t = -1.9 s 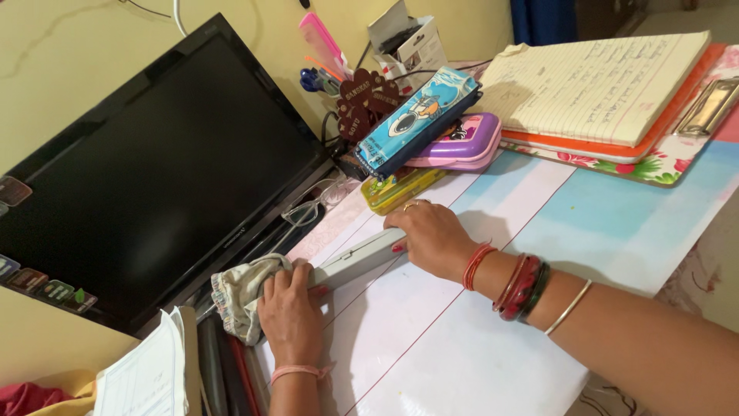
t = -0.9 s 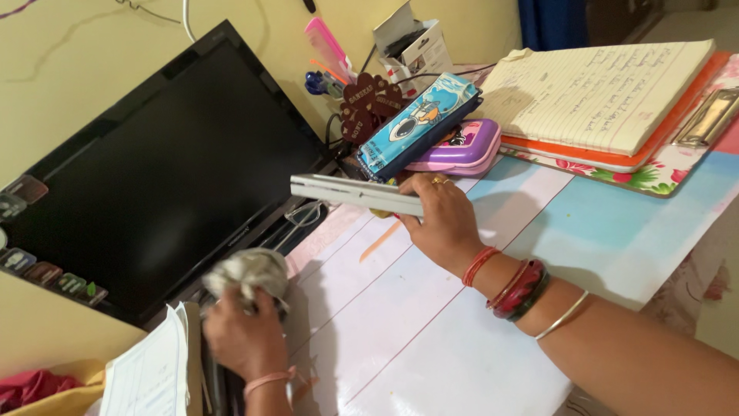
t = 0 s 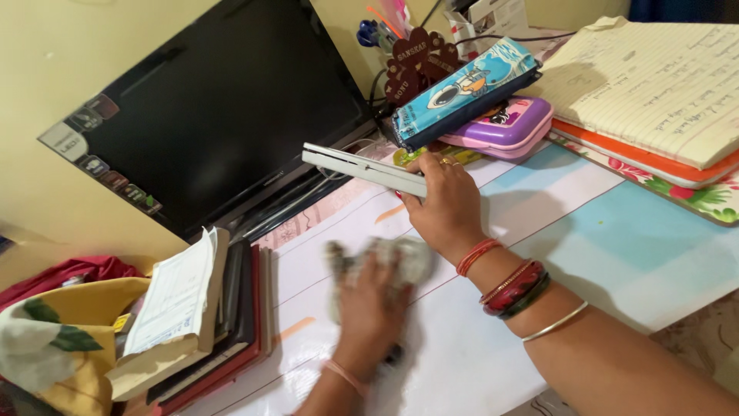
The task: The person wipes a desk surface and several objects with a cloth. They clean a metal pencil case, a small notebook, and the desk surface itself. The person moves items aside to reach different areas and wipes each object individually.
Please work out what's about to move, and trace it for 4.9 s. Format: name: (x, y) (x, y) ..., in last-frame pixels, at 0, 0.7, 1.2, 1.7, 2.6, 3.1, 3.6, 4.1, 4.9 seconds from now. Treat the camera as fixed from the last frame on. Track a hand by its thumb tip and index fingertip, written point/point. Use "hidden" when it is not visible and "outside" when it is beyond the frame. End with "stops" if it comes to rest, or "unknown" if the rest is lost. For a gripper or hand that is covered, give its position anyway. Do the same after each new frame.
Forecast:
long grey pencil case: (375, 172) (380, 162) (392, 165) (493, 134) (507, 161) (481, 191) (482, 195) (473, 206) (484, 222)
pale patterned wiping cloth: (379, 275) (339, 227) (411, 289) (437, 208) (564, 291) (337, 230) (406, 250) (455, 360) outside
left hand: (407, 287)/(394, 251) (364, 215)/(345, 201) (402, 287)/(423, 261) (468, 231)/(459, 197) (518, 308)/(570, 301) (346, 231)/(347, 206) (429, 277)/(429, 237) (435, 388)/(463, 386) outside
right hand: (403, 191)/(412, 170) (406, 180)/(417, 167) (417, 183)/(428, 167) (543, 149)/(549, 124) (550, 179)/(563, 149) (537, 200)/(512, 179) (508, 213)/(509, 187) (511, 212)/(507, 207) (333, 392)/(318, 340)

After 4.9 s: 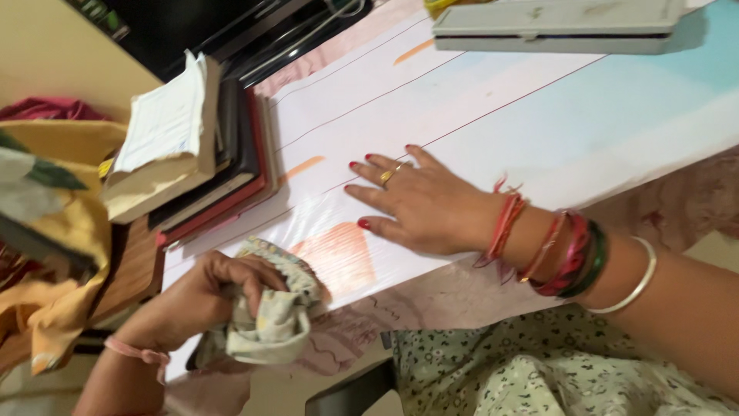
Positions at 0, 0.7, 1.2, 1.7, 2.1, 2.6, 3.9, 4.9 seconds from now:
pale patterned wiping cloth: (266, 306) (117, 384) (103, 374) (50, 374) (29, 281) (382, 177) (333, 217) (361, 196)
left hand: (240, 319)/(252, 316) (97, 373)/(115, 354) (81, 375)/(73, 372) (14, 364)/(8, 371) outside (400, 164)/(392, 134) (356, 189)/(331, 156) (388, 178)/(377, 141)
right hand: (361, 226)/(344, 184) (333, 243)/(319, 198) (313, 260)/(299, 219) (320, 260)/(303, 219) (315, 250)/(306, 183) (411, 129)/(437, 84) (364, 139)/(384, 112) (401, 109)/(401, 81)

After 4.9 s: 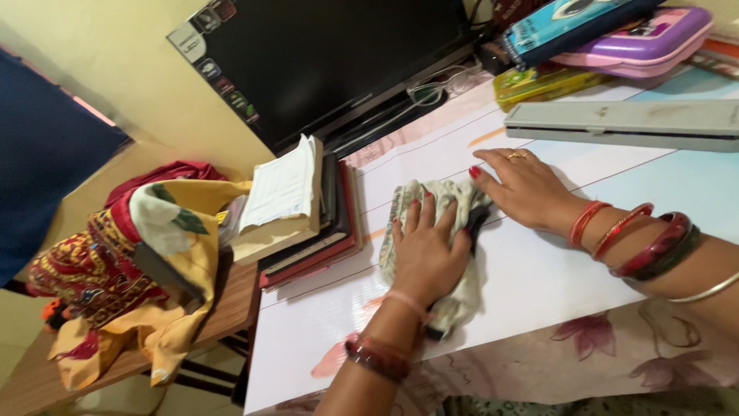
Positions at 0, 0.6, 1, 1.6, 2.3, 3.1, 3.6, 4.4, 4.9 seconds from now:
pale patterned wiping cloth: (436, 248) (328, 316) (279, 326) (347, 306) (249, 312) (381, 175) (408, 159) (386, 270) (264, 310)
left hand: (462, 234)/(452, 202) (323, 285)/(328, 271) (262, 312)/(256, 299) (375, 278)/(358, 260) (253, 310)/(231, 287) (412, 162)/(392, 155) (436, 155)/(426, 141) (415, 299)/(414, 268) (320, 290)/(308, 258)
right hand: (476, 177)/(476, 153) (369, 246)/(376, 201) (374, 250)/(375, 203) (373, 230)/(376, 196) (378, 232)/(383, 204) (420, 171)/(431, 160) (428, 162)/(453, 151) (420, 206)/(442, 178) (419, 237)/(432, 198)

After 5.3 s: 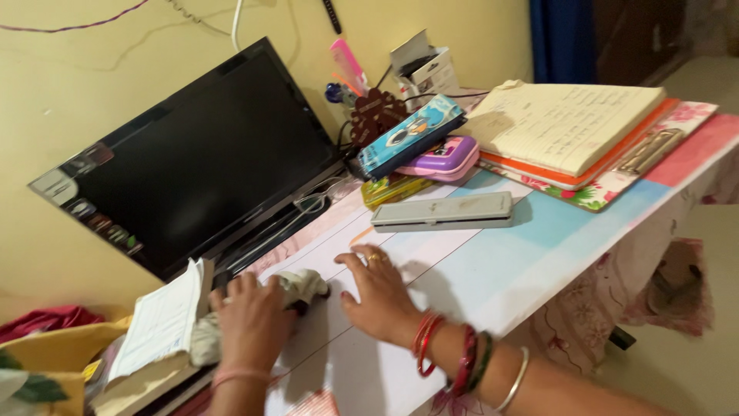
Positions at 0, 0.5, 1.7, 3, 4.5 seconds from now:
long grey pencil case: (442, 213) (416, 213) (377, 223) (368, 225) (364, 222)
left hand: (300, 307)/(280, 283) (387, 237)/(364, 205) (350, 247)/(341, 236) (340, 227)/(329, 224) (363, 242)/(363, 237)
right hand: (345, 295)/(339, 260) (443, 225)/(436, 201) (405, 228)/(405, 200) (407, 248)/(395, 175) (408, 247)/(396, 175)

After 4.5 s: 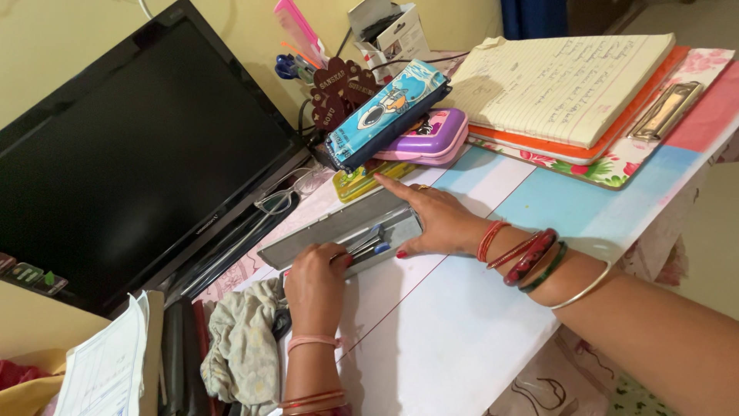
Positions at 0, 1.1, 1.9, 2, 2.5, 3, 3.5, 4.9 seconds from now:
long grey pencil case: (344, 237) (354, 250) (344, 249) (347, 246) (342, 245) (364, 225) (395, 205) (345, 240)
pale patterned wiping cloth: (244, 344) (244, 344) (244, 344) (244, 344) (244, 344) (244, 344) (249, 326) (246, 331)
left hand: (345, 258)/(344, 251) (335, 257)/(322, 240) (370, 249)/(367, 221) (375, 247)/(369, 220) (382, 242)/(373, 223) (326, 262)/(308, 246) (303, 277)/(297, 268) (358, 248)/(352, 223)
right hand: (401, 259)/(379, 172) (414, 258)/(394, 230) (408, 239)/(398, 207) (409, 237)/(397, 207) (423, 218)/(406, 204) (425, 202)/(416, 181) (423, 202)/(409, 186) (421, 217)/(403, 205)

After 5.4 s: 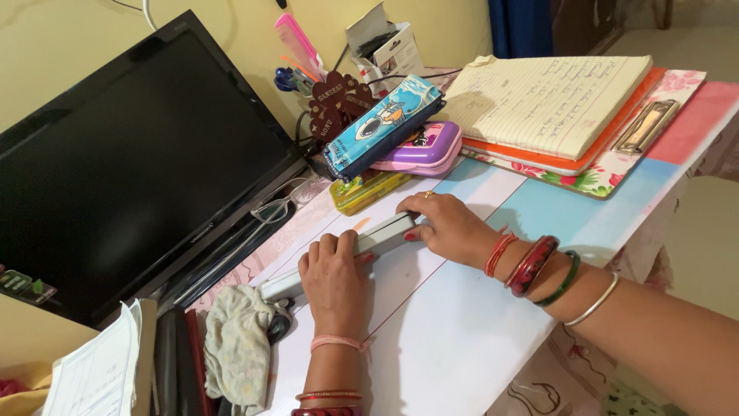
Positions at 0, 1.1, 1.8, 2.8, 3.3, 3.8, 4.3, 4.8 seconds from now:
long grey pencil case: (344, 254) (371, 300) (460, 325) (460, 325) (460, 325) (407, 269) (407, 266) (385, 247)
pink floral tablecloth: (560, 376) (560, 376) (560, 376) (417, 311) (428, 338) (445, 327) (432, 321) (439, 310)
left hand: (362, 255)/(354, 236) (400, 287)/(378, 273) outside/(477, 413) (213, 406)/outside (297, 318)/(280, 287) (343, 289)/(331, 238) (369, 259)/(350, 229) (361, 261)/(350, 221)
right hand: (418, 229)/(401, 213) (432, 274)/(422, 245) outside (373, 293)/(409, 281) (396, 309)/(394, 305) (396, 309)/(391, 299) (385, 308)/(385, 294) (377, 310)/(381, 296)

